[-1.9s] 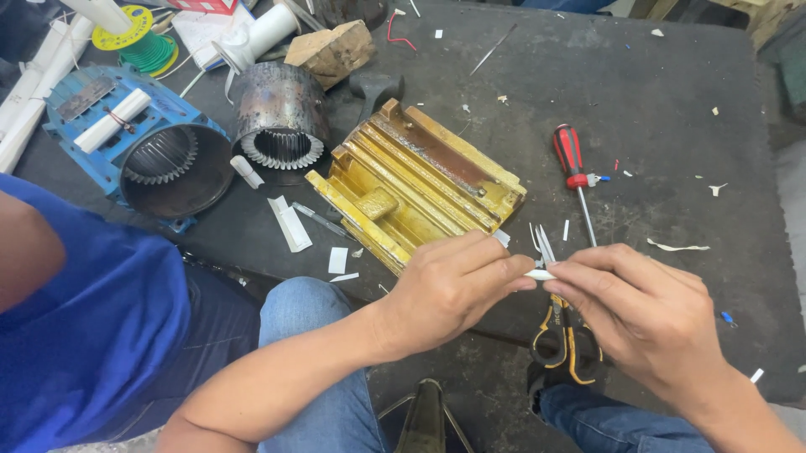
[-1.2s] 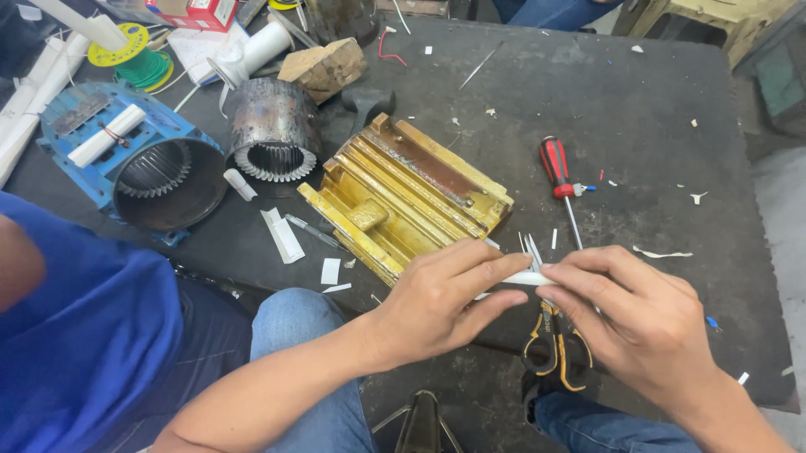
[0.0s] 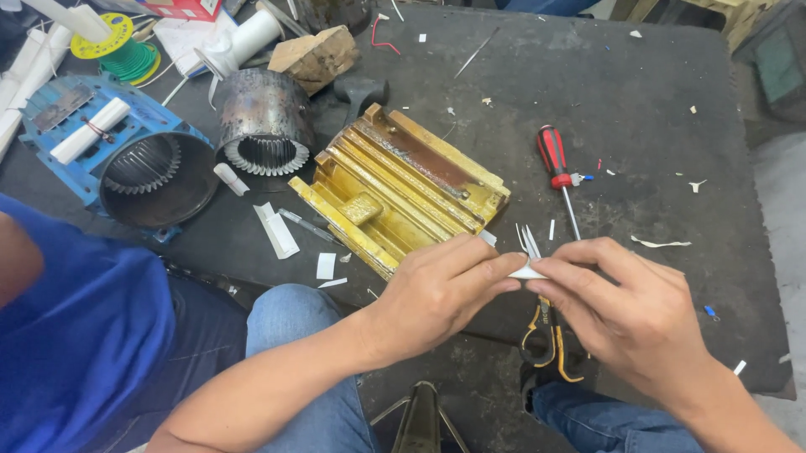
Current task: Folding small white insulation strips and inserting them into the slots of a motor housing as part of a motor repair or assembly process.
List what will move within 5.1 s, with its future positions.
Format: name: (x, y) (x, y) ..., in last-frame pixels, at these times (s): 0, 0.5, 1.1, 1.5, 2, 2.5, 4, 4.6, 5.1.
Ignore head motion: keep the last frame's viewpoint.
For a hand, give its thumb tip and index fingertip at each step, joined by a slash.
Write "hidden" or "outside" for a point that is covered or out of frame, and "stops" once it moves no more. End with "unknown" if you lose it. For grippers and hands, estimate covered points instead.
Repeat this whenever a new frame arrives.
white insulation strip: (526, 272) (527, 275) (527, 285) (534, 271) (529, 291) (534, 275) (533, 271) (499, 232) hidden
left hand: (519, 280)/(523, 258) (520, 277)/(517, 262) (519, 285)/(514, 280) (516, 273)/(516, 259) (512, 286)/(506, 281) (504, 274)/(513, 262) (520, 279)/(509, 259) (465, 220)/(466, 202) (465, 222)/(466, 207)
right hand: (535, 281)/(538, 265) (537, 282)/(543, 269) (539, 286)/(538, 281) (540, 281)/(547, 263) (542, 289)/(542, 283) (537, 288)/(539, 265) (555, 280)/(558, 266) (500, 238)/(514, 237) (513, 281)/(512, 260)

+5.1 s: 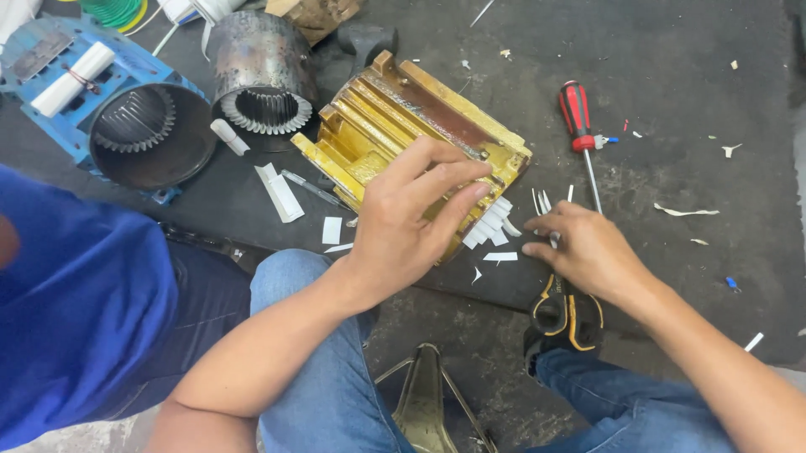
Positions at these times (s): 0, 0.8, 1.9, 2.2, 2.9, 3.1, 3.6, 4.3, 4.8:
white insulation strip: hidden (524, 221) (532, 225) (532, 226) (539, 228) (539, 225) (553, 212) (607, 189) (594, 192)
left hand: (486, 185)/(487, 168) (482, 184)/(486, 169) (481, 180)/(489, 147) (411, 52)/outside outside outside/(380, 11) outside (594, 190)/(589, 189) (597, 183)/(596, 196)
right hand: (526, 249)/(525, 227) (531, 241)/(551, 239) (545, 235)/(553, 236) (545, 235)/(553, 238) (555, 234)/(558, 235) (550, 231)/(558, 234) (563, 217)/(569, 218) (610, 191)/(617, 168) (591, 220)/(629, 143)

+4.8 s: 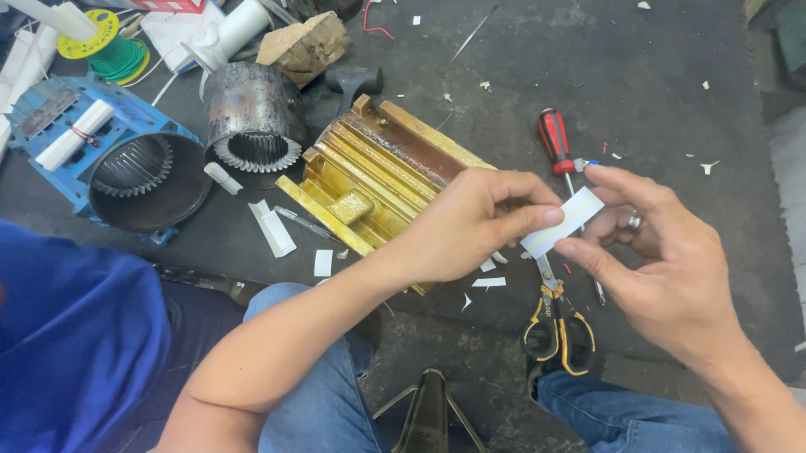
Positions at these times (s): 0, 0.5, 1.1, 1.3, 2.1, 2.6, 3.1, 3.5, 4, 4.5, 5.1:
white insulation strip: (562, 223) (561, 227) (561, 213) (516, 147) (533, 208) (528, 187) (525, 190) (554, 178) (583, 189) (553, 214) (558, 207)
left hand: (561, 216)/(563, 227) (560, 220)/(562, 231) (557, 209)/(563, 211) (506, 143)/(515, 140) (518, 206)/(561, 196) (512, 194)/(555, 139) (511, 195)/(548, 135) (539, 187)/(544, 153) (554, 196)/(551, 190) (546, 200)/(542, 201) (541, 202)/(543, 202)
right hand: (564, 249)/(591, 175) (559, 251)/(583, 183) (562, 248)/(588, 174) (561, 241)/(604, 144) (619, 163)/(755, 82) (613, 137)/(767, 67) (606, 133)/(747, 64) (561, 212)/(552, 192) (589, 201)/(585, 193) (563, 213)/(561, 198) (561, 215)/(568, 188)

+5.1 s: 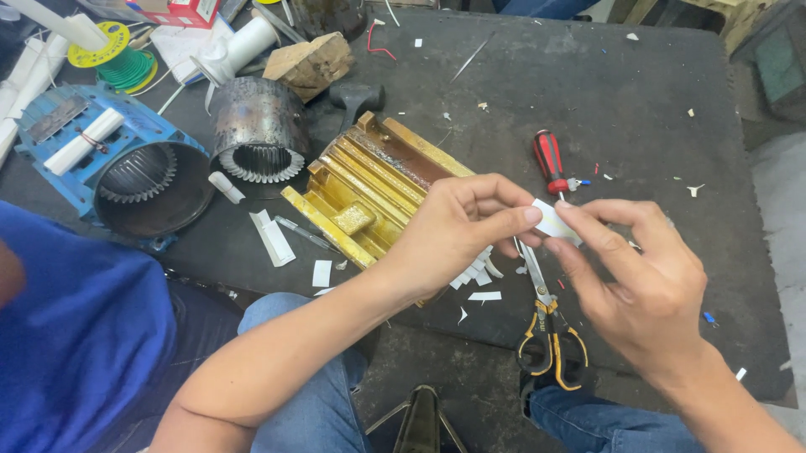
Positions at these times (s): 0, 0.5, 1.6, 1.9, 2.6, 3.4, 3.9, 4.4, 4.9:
white insulation strip: (555, 223) (557, 229) (569, 236) (563, 227) (545, 247) (543, 245) (547, 253) (542, 246) (535, 238)
left hand: (540, 218)/(541, 217) (541, 223)/(541, 226) (553, 235)/(555, 239) (552, 233)/(552, 207) (540, 245)/(537, 252) (538, 233)/(521, 241) (555, 246)/(541, 252) (546, 253)/(540, 251) (536, 235)/(526, 246)
right hand: (558, 231)/(565, 205) (558, 235)/(561, 211) (562, 236)/(569, 219) (569, 232)/(568, 222) (547, 252)/(544, 261) (555, 255)/(542, 249) (555, 251)/(550, 260) (546, 255)/(543, 252) (552, 251)/(543, 243)

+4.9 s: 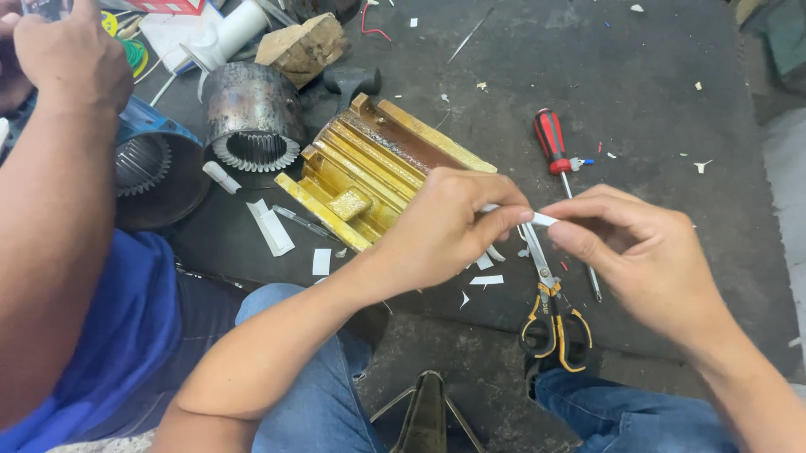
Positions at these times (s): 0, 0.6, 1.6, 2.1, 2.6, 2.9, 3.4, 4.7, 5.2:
white insulation strip: (534, 218) (530, 221) (538, 218) (532, 217) (536, 211) (538, 220) (544, 217) (558, 229) (623, 211)
left hand: (535, 214)/(525, 226) (535, 222)/(523, 241) (535, 219)/(531, 229) (527, 209)/(530, 228) (526, 208)/(525, 208) (535, 220)/(537, 225) (535, 212)/(543, 224) (556, 235)/(560, 238) (550, 214)/(560, 201)
right hand: (552, 231)/(544, 223) (539, 221)/(539, 230) (545, 215)/(552, 220) (545, 214)/(548, 222) (552, 217)/(553, 218) (547, 219)/(550, 227) (554, 217)/(557, 221) (576, 227)/(580, 234) (608, 216)/(619, 200)

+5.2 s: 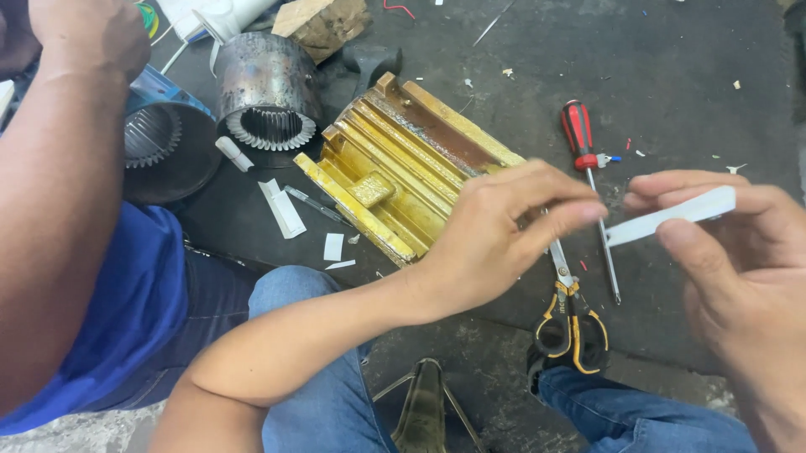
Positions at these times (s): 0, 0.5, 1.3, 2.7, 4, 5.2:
white insulation strip: (670, 216) (608, 226) (595, 237) (588, 222) stops
left hand: (595, 216)/(604, 202) (587, 228)/(598, 203) (587, 238)/(591, 235) (580, 228)/(586, 216) (582, 238)/(584, 221) (567, 231)/(570, 211)
right hand: (654, 221)/(667, 204) (596, 230)/(605, 210) (603, 236)/(602, 230) (598, 222)/(596, 213) (601, 232)/(603, 223) (617, 243)/(614, 222)

